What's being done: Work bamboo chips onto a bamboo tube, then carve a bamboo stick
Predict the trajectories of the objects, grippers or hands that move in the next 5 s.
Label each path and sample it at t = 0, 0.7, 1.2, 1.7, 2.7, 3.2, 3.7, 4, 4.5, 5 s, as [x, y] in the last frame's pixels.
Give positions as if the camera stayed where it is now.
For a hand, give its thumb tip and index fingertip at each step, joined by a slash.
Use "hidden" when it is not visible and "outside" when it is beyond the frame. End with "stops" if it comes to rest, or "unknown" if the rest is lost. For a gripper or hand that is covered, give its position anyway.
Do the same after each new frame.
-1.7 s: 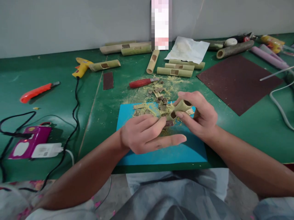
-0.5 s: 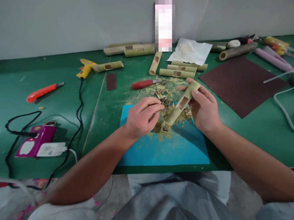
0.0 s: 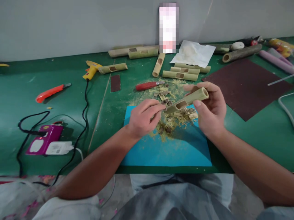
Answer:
pale notched bamboo tube: [186, 101] [179, 109] [178, 111] [179, 111] [179, 110] [178, 110] [176, 110] [179, 112] [183, 118] [181, 110]
small folded sandpaper piece: [165, 110] [162, 111] [164, 110] [166, 109] [164, 107] [165, 109] [165, 108] [169, 110] [171, 111] [168, 108]
left hand: [160, 110]/[166, 108] [159, 113]/[161, 113] [163, 114]/[165, 108] [165, 112]/[167, 108] [164, 109]/[168, 111] [167, 112]/[169, 112] [166, 110]/[167, 114] [167, 114]/[171, 113] [167, 117]/[173, 112] [167, 112]/[171, 106]
right hand: [194, 103]/[198, 88] [177, 116]/[175, 108] [173, 113]/[170, 103] [173, 116]/[173, 107] [170, 111]/[168, 105] [172, 112]/[171, 106] [170, 113]/[166, 106] [172, 112]/[170, 109] [174, 114]/[173, 114] [172, 114]/[173, 107]

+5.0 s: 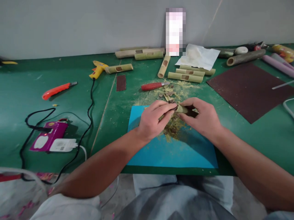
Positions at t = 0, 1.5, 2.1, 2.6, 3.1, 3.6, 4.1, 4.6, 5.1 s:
pale notched bamboo tube: [187, 111] [186, 118] [188, 117] [183, 113] [171, 115] stops
small folded sandpaper piece: [175, 108] [159, 102] [164, 105] [161, 103] [152, 114] [151, 113] [156, 112] [154, 113] [151, 114]
left hand: [173, 111]/[177, 106] [162, 102]/[165, 101] [165, 105]/[168, 103] [163, 102]/[167, 99] [155, 112]/[158, 109] [154, 111]/[156, 108] [157, 110]/[160, 107] [166, 114]/[167, 113] [166, 114]/[167, 113]
right hand: [178, 114]/[179, 108] [200, 100]/[196, 103] [199, 120]/[200, 113] [198, 118]/[199, 116] [179, 124]/[184, 123] [180, 123]/[184, 122] [179, 123]/[183, 122] [178, 124]/[181, 125] [179, 123]/[181, 124]

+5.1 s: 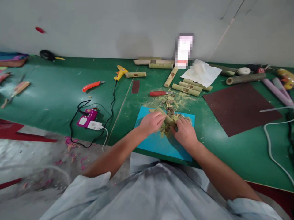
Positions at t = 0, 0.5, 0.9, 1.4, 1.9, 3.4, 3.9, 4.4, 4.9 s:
pale notched bamboo tube: [168, 120] [186, 87] [188, 86] stops
dark green bamboo stick: [226, 68] [226, 68] [226, 68] [226, 68] [226, 68] hidden [198, 83] [177, 117] [175, 121]
red-handled carving knife: [159, 94] [159, 94] [159, 94] [159, 94] [159, 94] [159, 94] [159, 94] [157, 91] [138, 94]
left hand: [163, 118]/[165, 116] [153, 116]/[156, 114] [153, 116]/[155, 114] [152, 110]/[153, 108] [135, 107]/[137, 106] [122, 109]/[125, 108] [144, 96]/[145, 91] [155, 94]/[156, 92] [138, 96]/[138, 94]
right hand: [173, 126]/[174, 127] [193, 95]/[194, 94] [196, 88]/[205, 77] [217, 85]/[243, 73] [217, 81]/[241, 72] unknown

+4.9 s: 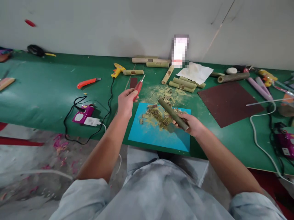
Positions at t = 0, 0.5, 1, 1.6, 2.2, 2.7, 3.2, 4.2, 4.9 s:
dark green bamboo stick: [173, 114] [172, 109] [174, 109] [167, 112] [167, 114] [166, 114] [168, 113] [171, 115] [171, 115]
red-handled carving knife: [138, 89] [141, 96] [139, 99] [140, 100] [145, 100] [152, 101] [153, 81] [154, 106] [157, 111]
left hand: [138, 90]/[137, 89] [136, 96]/[133, 92] [133, 93]/[135, 94] [134, 98]/[132, 95] [139, 94]/[142, 95] [152, 98]/[152, 98] [148, 74]/[150, 77] [162, 108]/[159, 103] [165, 114]/[164, 109]
right hand: [176, 114]/[172, 116] [175, 110]/[170, 112] [175, 108]/[169, 113] [175, 118]/[172, 114] [176, 118]/[172, 112] [173, 118]/[172, 114] [177, 112]/[175, 110] [173, 120]/[175, 113] [178, 111]/[176, 110]

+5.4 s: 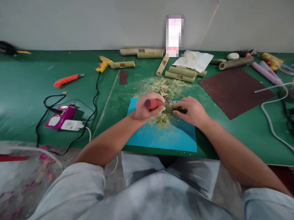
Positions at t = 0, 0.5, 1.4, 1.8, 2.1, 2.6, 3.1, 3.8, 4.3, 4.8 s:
dark green bamboo stick: [172, 109] [167, 108] [167, 112] [167, 113] [168, 109] [169, 114] [169, 111] [168, 114] [162, 123] [158, 127]
red-handled carving knife: [154, 104] [150, 93] [150, 98] [153, 94] [152, 93] [153, 95] [151, 93] [154, 97] [132, 82] [138, 85]
left hand: [165, 108]/[164, 103] [158, 91]/[159, 92] [155, 95]/[161, 97] [155, 86]/[159, 93] [153, 84]/[157, 92] [156, 88]/[160, 95] [151, 84]/[157, 93] [157, 88]/[161, 97] [114, 69]/[137, 77] [127, 72]/[143, 80]
right hand: [173, 111]/[173, 108] [174, 109]/[174, 109] [175, 114]/[173, 111] [175, 116]/[172, 111] [176, 111]/[171, 107] [174, 119]/[173, 113] [177, 115]/[173, 110] [174, 116]/[171, 111] [170, 125]/[168, 121] [166, 129]/[165, 126]

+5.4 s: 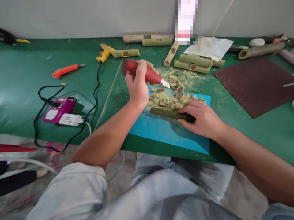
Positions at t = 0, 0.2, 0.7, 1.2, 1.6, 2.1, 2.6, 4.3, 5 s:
dark green bamboo stick: [173, 114] [168, 125] [175, 112] [177, 111] [179, 111] [186, 111] stops
red-handled carving knife: [146, 73] [148, 74] [152, 77] [161, 81] [158, 87] [169, 100] [175, 116] [177, 116] [177, 116]
blue mat: [171, 119] [171, 119] [177, 109] [180, 108] [176, 106] stops
left hand: [130, 57]/[151, 69] [131, 58]/[152, 69] [138, 59]/[155, 72] [163, 68]/[168, 81] [159, 75]/[165, 86] [177, 99]/[176, 97] [174, 113]/[175, 111] [173, 119]/[177, 112] [173, 117]/[177, 111]
right hand: [180, 119]/[178, 116] [178, 127]/[176, 124] [183, 114]/[180, 111] [184, 115]/[182, 110] [186, 114]/[186, 107] [215, 89]/[215, 90] [211, 102]/[215, 102] unknown

